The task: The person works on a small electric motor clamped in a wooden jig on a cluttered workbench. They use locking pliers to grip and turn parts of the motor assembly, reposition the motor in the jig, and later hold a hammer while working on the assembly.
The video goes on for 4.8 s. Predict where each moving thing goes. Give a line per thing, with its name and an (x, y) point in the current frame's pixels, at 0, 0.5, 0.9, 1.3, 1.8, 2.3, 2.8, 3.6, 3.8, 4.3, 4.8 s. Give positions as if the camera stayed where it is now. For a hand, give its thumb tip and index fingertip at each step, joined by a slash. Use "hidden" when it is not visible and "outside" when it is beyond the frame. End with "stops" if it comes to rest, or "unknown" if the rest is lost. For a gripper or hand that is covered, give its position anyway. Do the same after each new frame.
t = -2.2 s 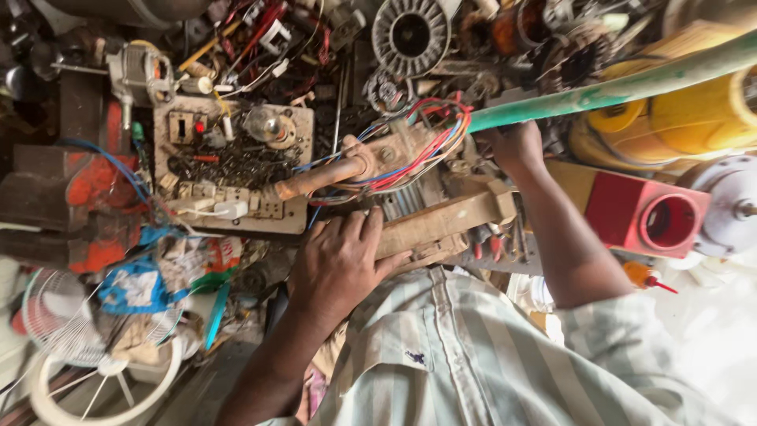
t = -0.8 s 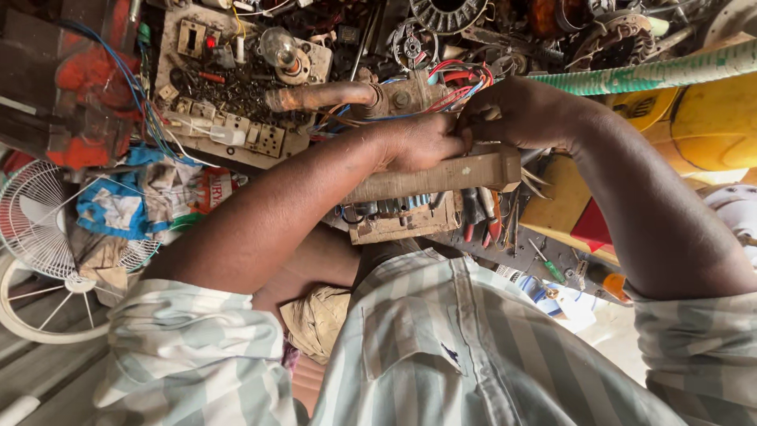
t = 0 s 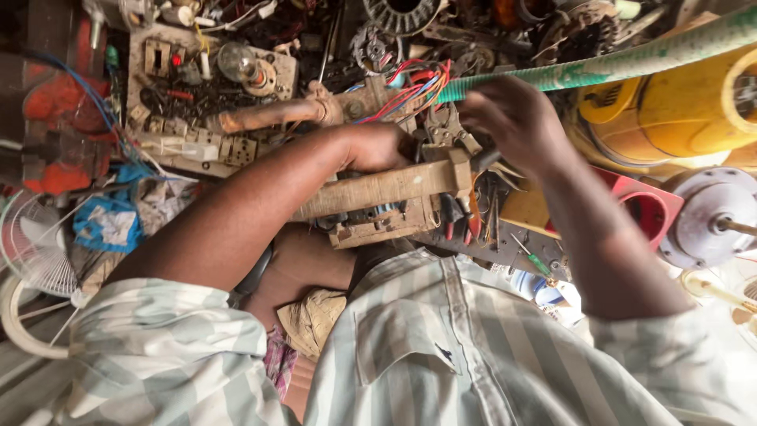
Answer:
black-handled hammer: (487, 157) (513, 141) (542, 176) (548, 121) (491, 130) (535, 61) (491, 125) (524, 103) (497, 124) (560, 74) (617, 111)
short metal punch: hidden hidden (426, 147) (430, 145) (431, 154) (429, 146) (431, 158) (431, 153) (434, 157) (444, 130) (458, 94)
left hand: (412, 174)/(416, 164) (414, 177)/(419, 166) (427, 177)/(424, 164) (428, 175)/(425, 165) (422, 173)/(428, 167) (427, 177)/(423, 171) (430, 179)/(433, 172) (427, 180)/(420, 171) (431, 183)/(428, 174) (428, 178)/(423, 172) (465, 120)/(453, 119)
right hand: (469, 118)/(468, 107) (498, 137)/(534, 132) (529, 185)/(532, 186) (558, 165)/(558, 112) (517, 160)/(512, 104) (551, 112)/(559, 56) (517, 161)/(510, 103) (547, 141)/(538, 84) (533, 158)/(524, 105) (573, 119)/(571, 61) (625, 160)/(622, 116)

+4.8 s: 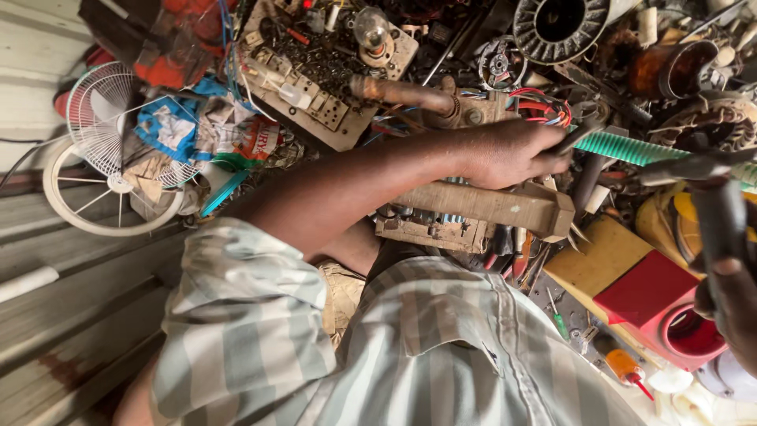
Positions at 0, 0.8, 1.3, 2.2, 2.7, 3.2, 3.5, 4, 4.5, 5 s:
black-handled hammer: (719, 219) outside (743, 277) (699, 236) (687, 230) (676, 226) (712, 238) (627, 208) (598, 214) (592, 207)
short metal punch: (570, 142) (378, 182) (452, 99) hidden hidden hidden hidden hidden (488, 181) (475, 176)
left hand: (567, 169)/(552, 163) (398, 203)/(405, 180) (457, 126)/(444, 118) (460, 168)/(448, 159) (469, 166)/(455, 155) (482, 161)/(464, 151) (484, 160)/(473, 167) (479, 219)/(448, 200) (483, 224)/(457, 202) (473, 236)/(439, 210)
right hand: (706, 269)/(718, 225) outside (752, 327)/outside (706, 277)/(738, 230) unknown

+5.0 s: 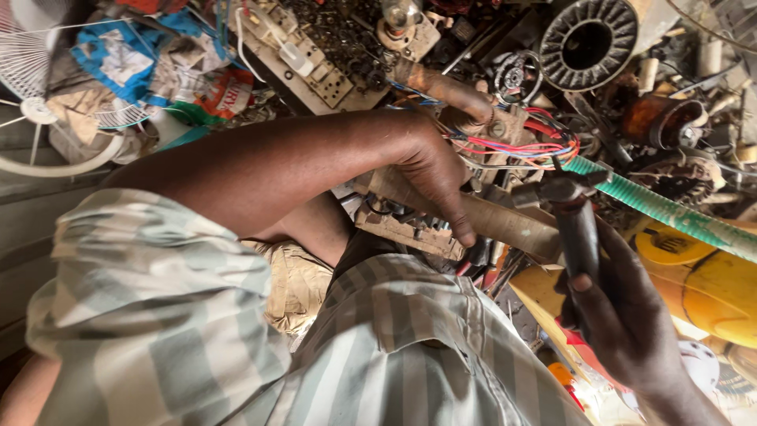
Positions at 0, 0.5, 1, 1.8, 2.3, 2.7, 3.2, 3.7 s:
black-handled hammer: (577, 237) (533, 234) (542, 239) (532, 232) (649, 241) (611, 250) (562, 248) (586, 256)
short metal punch: (473, 187) (474, 190) (476, 192) (477, 190) (479, 188) (477, 189) (497, 194) (510, 201)
left hand: (465, 248)/(427, 212) (459, 247)/(431, 212) (472, 253)/(428, 222) (458, 254)/(434, 218) (474, 249)/(441, 203) (483, 241)/(445, 207) (503, 216)/(501, 161) (492, 199)/(492, 167)
right hand: (577, 283)/(591, 223) (549, 288)/(559, 226) (562, 296)/(568, 232) (569, 303)/(570, 273) (652, 314)/(686, 253) (617, 322)/(641, 256) (574, 311)/(588, 246) (590, 319)/(609, 253)

